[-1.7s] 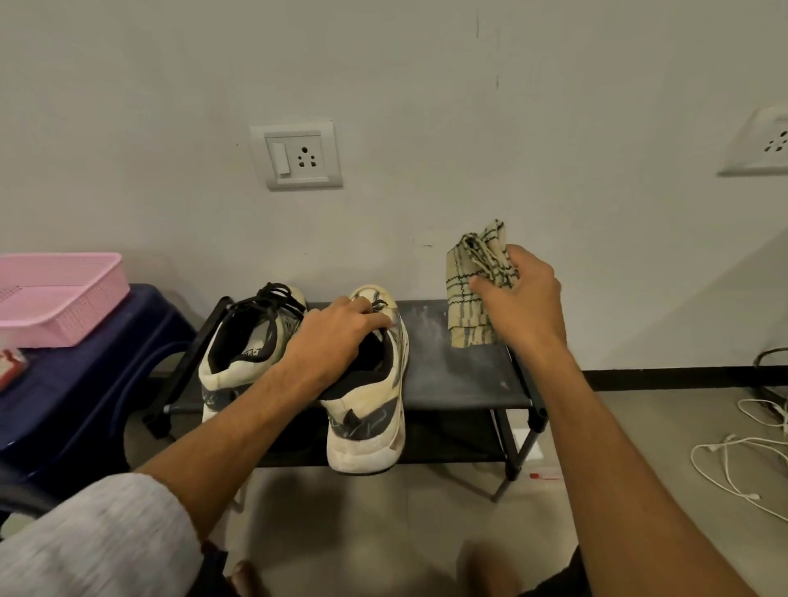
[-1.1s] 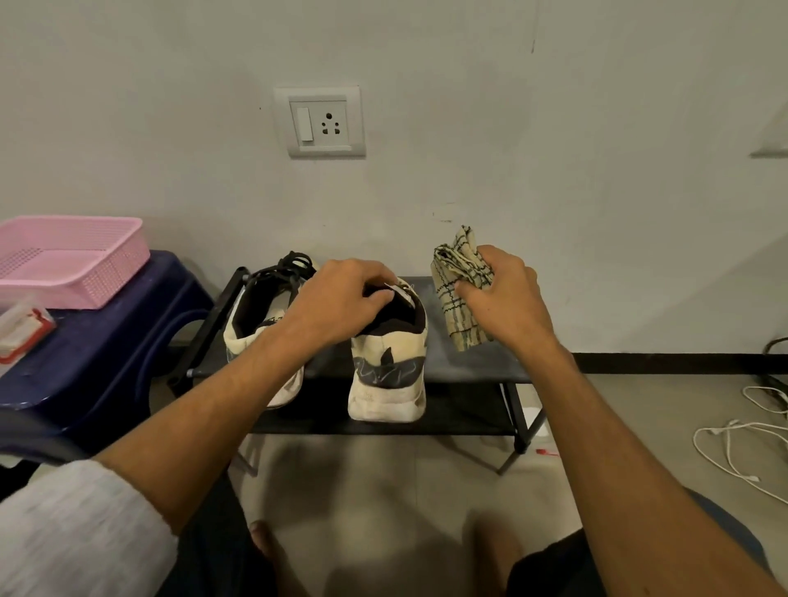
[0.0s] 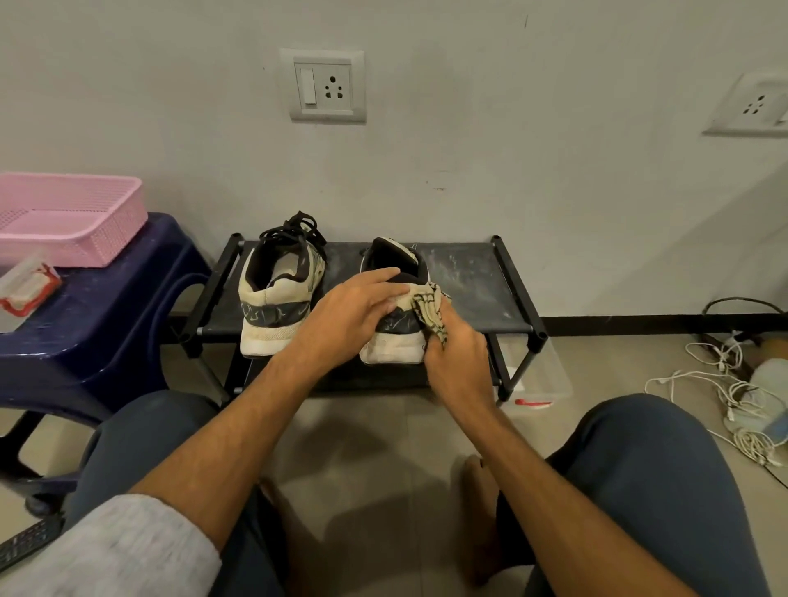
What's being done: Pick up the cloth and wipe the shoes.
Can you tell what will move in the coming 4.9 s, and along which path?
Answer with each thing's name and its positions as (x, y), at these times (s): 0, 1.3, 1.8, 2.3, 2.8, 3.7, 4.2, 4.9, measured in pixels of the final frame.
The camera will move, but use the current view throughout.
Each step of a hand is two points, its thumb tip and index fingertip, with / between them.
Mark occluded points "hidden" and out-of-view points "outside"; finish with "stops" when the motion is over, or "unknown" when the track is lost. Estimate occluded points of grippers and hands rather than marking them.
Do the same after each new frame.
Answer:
beige checked cloth: (430, 309) (463, 316) (419, 322) (414, 292) (421, 317) (460, 321) (406, 318) (423, 339)
left hand: (392, 301)/(408, 283) (392, 304)/(403, 289) (392, 303)/(403, 286) (392, 305)/(400, 263) (390, 306)/(397, 263) (404, 306)/(394, 276) stops
right hand: (436, 328)/(434, 287) (475, 338)/(455, 315) (421, 368)/(417, 316) (426, 322)/(413, 278) (423, 348)/(417, 307) (464, 312)/(468, 293) (425, 349)/(420, 287) (427, 367)/(445, 312)

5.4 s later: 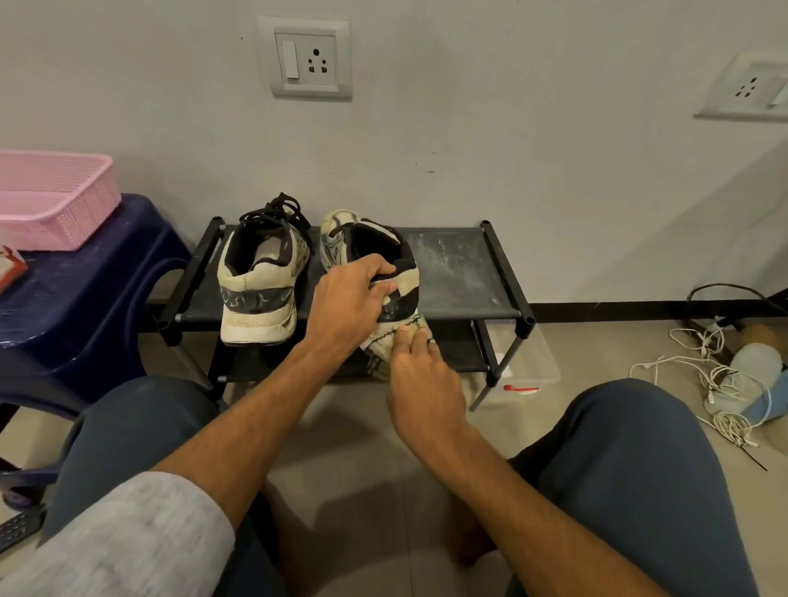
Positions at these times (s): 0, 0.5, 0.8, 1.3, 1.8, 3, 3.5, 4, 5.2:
beige checked cloth: (392, 341) (428, 311) (404, 328) (430, 345) (390, 356) (397, 315) (382, 293) (394, 324) (388, 284)
left hand: (393, 278)/(391, 264) (372, 270)/(372, 253) (374, 273)/(376, 260) (373, 273)/(374, 260) (368, 271)/(370, 256) (368, 264)/(375, 253) (373, 257)/(378, 272) (371, 260)/(373, 276) (364, 381)/(366, 356)
right hand: (399, 370)/(409, 319) (440, 332)/(434, 305) (408, 351)/(417, 304) (438, 359)/(441, 345) (400, 372)/(399, 345) (415, 339)/(399, 288) (413, 322)/(396, 270) (399, 365)/(374, 322) (383, 336)/(363, 314)

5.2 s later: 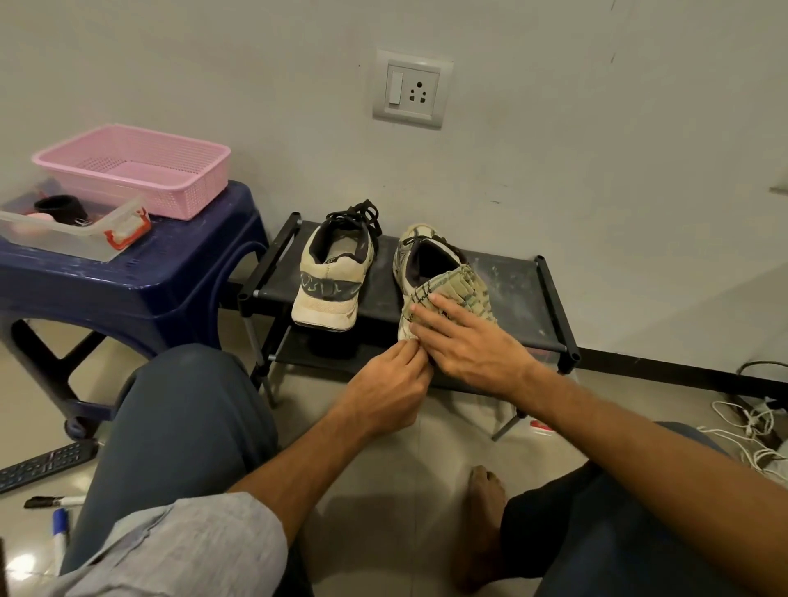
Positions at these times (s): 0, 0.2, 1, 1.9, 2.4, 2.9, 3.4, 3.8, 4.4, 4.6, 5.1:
beige checked cloth: (453, 295) (449, 278) (442, 283) (489, 290) (481, 298) (489, 307) (469, 295) (478, 306) (476, 297) (464, 293) (463, 291)
white and grey sneaker: (433, 278) (427, 280) (426, 281) (441, 279) (443, 274) (448, 273) (445, 272) (445, 274) (448, 270) stops
left hand: (415, 380)/(419, 359) (418, 379)/(425, 347) (427, 367)/(431, 337) (472, 329)/(420, 291) (469, 337)/(429, 287) (472, 338)/(430, 290) (463, 330)/(427, 290) (467, 336)/(428, 293) (477, 338)/(435, 284) (471, 336)/(435, 289) (469, 336)/(436, 287)
right hand: (441, 342)/(424, 319) (456, 316)/(416, 295) (468, 310)/(431, 302) (517, 321)/(487, 286) (489, 336)/(458, 308) (493, 342)/(464, 323) (471, 326)/(445, 303) (485, 332)/(457, 312) (483, 321)/(457, 298) (473, 317)/(445, 301) (467, 323)/(441, 305)

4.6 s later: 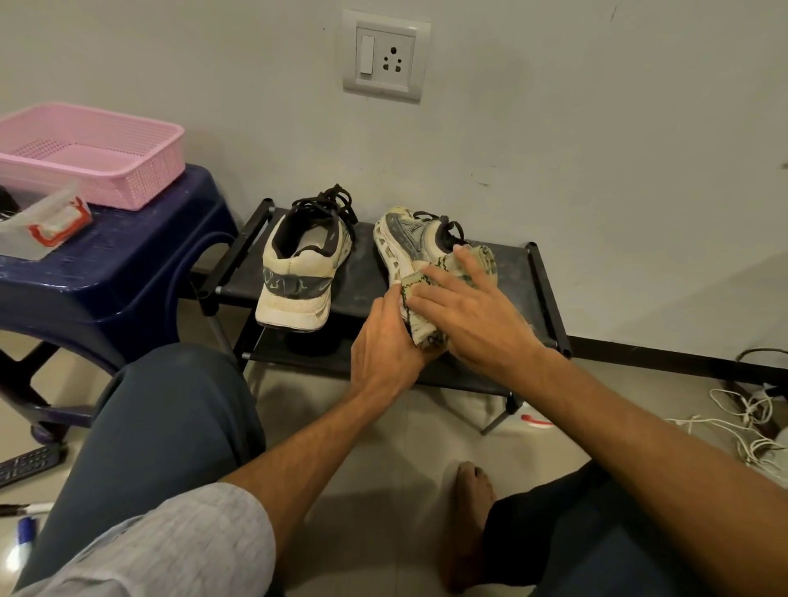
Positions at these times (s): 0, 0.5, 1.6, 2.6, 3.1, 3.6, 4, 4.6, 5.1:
beige checked cloth: (441, 289) (440, 286) (434, 309) (449, 305) (443, 304) (531, 258) (474, 305) (512, 271) (464, 296)
white and grey sneaker: (421, 263) (421, 260) (431, 257) (438, 267) (440, 265) (449, 276) (450, 274) (450, 276) (439, 269)
left hand: (449, 337)/(410, 284) (447, 337)/(411, 282) (457, 335)/(422, 268) (449, 329)/(420, 264) (438, 333)/(415, 265) (441, 342)/(419, 259) (439, 344)/(428, 266) (436, 343)/(423, 268) (436, 337)/(417, 266)
right hand: (451, 317)/(420, 298) (445, 323)/(416, 302) (455, 315)/(421, 282) (464, 348)/(436, 301) (453, 349)/(426, 303) (536, 276)/(534, 236) (475, 342)/(460, 302) (529, 306)/(507, 270) (475, 343)/(458, 293)

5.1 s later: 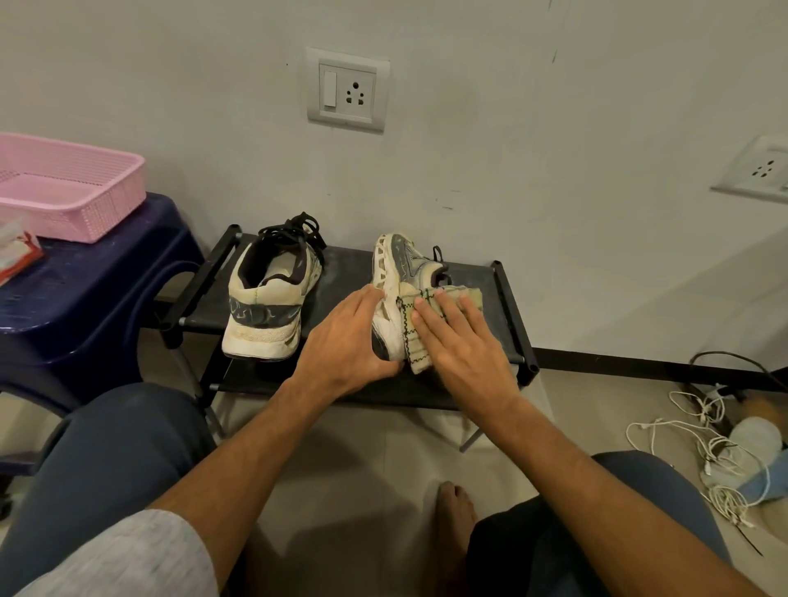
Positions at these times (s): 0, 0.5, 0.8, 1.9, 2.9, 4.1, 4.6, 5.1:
beige checked cloth: (433, 318) (441, 321) (472, 338) (505, 310) (510, 312) (403, 321) (398, 318) (406, 305)
right hand: (447, 364)/(428, 315) (449, 373)/(428, 325) (465, 394)/(450, 361) (512, 338)/(516, 296) (502, 362)/(500, 308) (404, 339)/(387, 290) (397, 330)/(382, 303) (410, 308)/(391, 288)

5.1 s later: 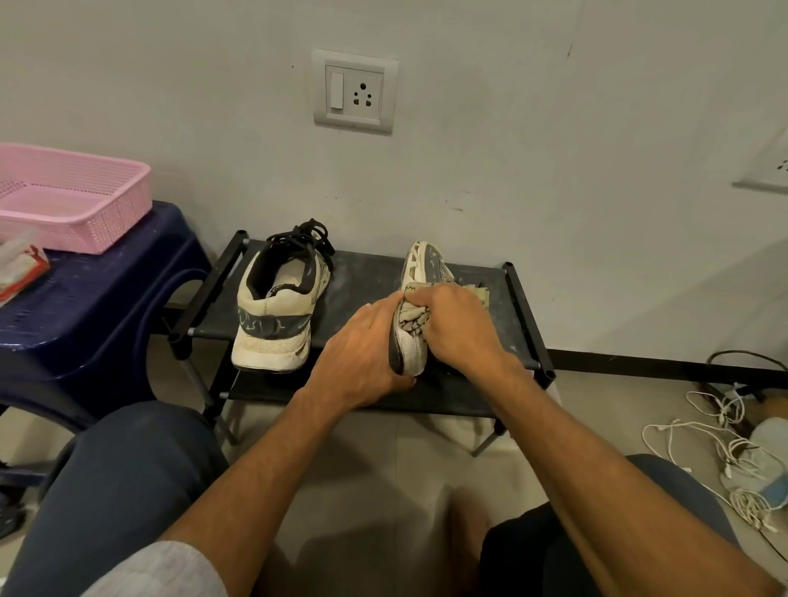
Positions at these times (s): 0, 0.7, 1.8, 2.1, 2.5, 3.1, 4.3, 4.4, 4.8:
beige checked cloth: (419, 313) (460, 307) (420, 335) (480, 310) (482, 301) (427, 327) (434, 320) (438, 327) (487, 303)
white and grey sneaker: (425, 298) (428, 310) (431, 301) (431, 311) (435, 315) (438, 302) (427, 304) (431, 304) (433, 315)
left hand: (422, 373)/(406, 290) (422, 370)/(403, 284) (419, 379)/(409, 295) (417, 378)/(405, 289) stops
right hand: (422, 316)/(402, 295) (473, 310)/(453, 281) (426, 350)/(402, 334) (499, 328)/(475, 290) (499, 319)/(479, 276) (423, 338)/(416, 318) (439, 343)/(414, 318) (431, 361)/(410, 323) (507, 324)/(481, 305)

